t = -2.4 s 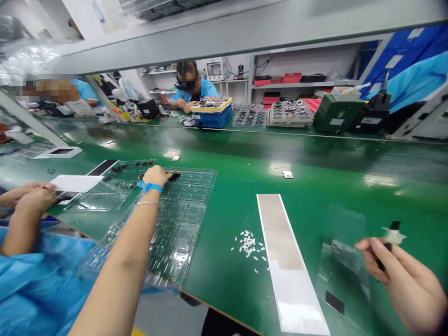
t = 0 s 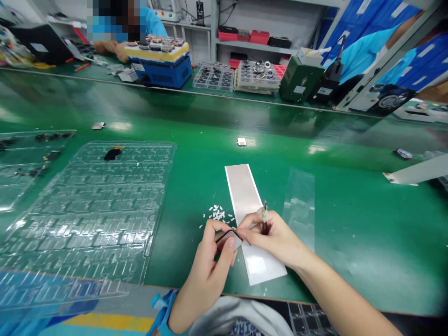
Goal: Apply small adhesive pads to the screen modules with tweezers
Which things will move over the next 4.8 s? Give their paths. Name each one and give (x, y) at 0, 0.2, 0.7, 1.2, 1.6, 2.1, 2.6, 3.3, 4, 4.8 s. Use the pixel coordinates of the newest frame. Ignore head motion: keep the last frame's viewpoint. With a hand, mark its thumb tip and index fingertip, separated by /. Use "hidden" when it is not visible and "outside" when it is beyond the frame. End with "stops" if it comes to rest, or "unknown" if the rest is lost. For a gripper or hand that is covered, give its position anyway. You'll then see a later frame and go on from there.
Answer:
black tweezers with taped grip: (265, 218) (264, 220) (266, 226) (264, 225) (305, 217) (308, 219) (311, 218) (329, 250) (313, 232) (319, 246)
small black screen module with flex cable: (229, 239) (229, 240) (230, 241) (230, 240) (256, 262) (268, 259) (266, 258) (244, 242) (258, 243) (256, 240)
small grey adhesive pad: hidden hidden hidden hidden hidden hidden hidden (268, 230) (268, 235) (268, 241)
left hand: (231, 237)/(229, 239) (229, 236)/(229, 238) (230, 234)/(232, 238) (237, 235)/(232, 236) (256, 265)/(265, 264) (263, 257)/(276, 257) (266, 257)/(279, 250) (252, 244)/(256, 240) (261, 246)/(270, 238) (258, 233)/(262, 236)
right hand: (234, 237)/(240, 242) (234, 232)/(238, 240) (238, 233)/(241, 241) (240, 231)/(242, 240) (290, 216)/(284, 224) (287, 219)/(284, 221) (293, 218)/(292, 220) (296, 244)/(298, 239) (291, 228)/(291, 228) (299, 239)/(303, 240)

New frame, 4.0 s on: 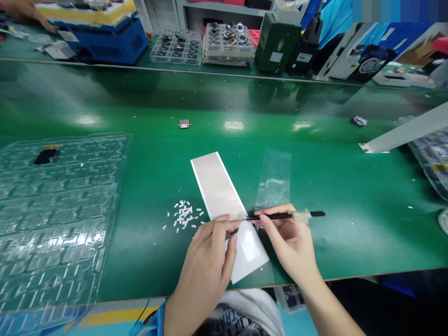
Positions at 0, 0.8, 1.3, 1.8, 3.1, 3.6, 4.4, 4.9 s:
black tweezers with taped grip: (283, 217) (285, 232) (282, 235) (281, 236) (304, 236) (297, 244) (282, 264) (237, 313)
small black screen module with flex cable: (232, 233) (229, 232) (230, 233) (229, 233) (239, 236) (219, 231) stops
small black screen module with flex cable: (46, 156) (46, 156) (46, 156) (46, 156) (46, 156) (42, 154) (155, 212) (199, 244)
small grey adhesive pad: (234, 227) (233, 234) (233, 236) (233, 236) hidden hidden hidden hidden
left hand: (231, 238)/(240, 229) (223, 227)/(229, 229) (226, 222)/(232, 228) (225, 223)/(230, 228) (244, 239)/(248, 240) (35, 145)/(28, 148) (148, 215)/(154, 211) (206, 241)/(210, 245)
right hand: (261, 215)/(262, 214) (266, 227)/(270, 228) (261, 228)/(267, 232) (261, 229)/(265, 232) (294, 228)/(305, 233) unknown

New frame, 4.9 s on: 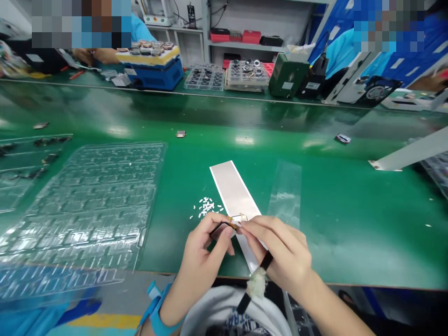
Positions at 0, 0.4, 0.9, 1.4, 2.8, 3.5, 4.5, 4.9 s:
black tweezers with taped grip: (258, 278) (253, 271) (230, 204) (242, 190) (257, 204) (281, 199) (299, 233) (291, 230)
small black screen module with flex cable: (224, 230) (227, 231) (193, 226) (215, 224) (224, 224) (252, 242) (242, 219) (246, 217)
left hand: (230, 226)/(234, 230) (236, 228)/(240, 228) (191, 221)/(190, 222) (215, 219)/(212, 224) (224, 221)/(224, 225) (250, 246)/(257, 244) (240, 210)/(240, 217) (245, 210)/(246, 215)
right hand: (248, 232)/(242, 225) (243, 231)/(237, 221) (223, 208)/(224, 213) (220, 205)/(221, 208) (238, 209)/(238, 221) (264, 205)/(266, 207) (283, 226)/(288, 227) (273, 221)/(278, 224)

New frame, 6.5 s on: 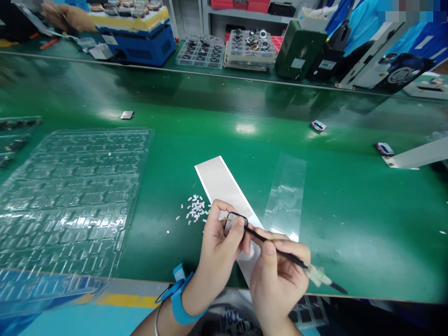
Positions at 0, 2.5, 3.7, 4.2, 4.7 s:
black tweezers with taped grip: (295, 260) hidden (281, 228) stops
small black screen module with flex cable: (236, 225) hidden (256, 228) stops
clear plastic compartment tray: (73, 202) (300, 256) hidden hidden hidden
left hand: (246, 211)/(235, 217) outside/(160, 229) unknown
right hand: (267, 241)/(275, 247) outside unknown

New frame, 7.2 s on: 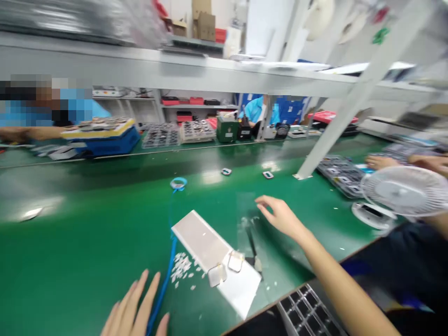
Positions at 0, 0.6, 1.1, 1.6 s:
right hand: (255, 206)/(251, 206) (281, 243)/(273, 228) (284, 236)/(281, 229) (312, 245)/(310, 229)

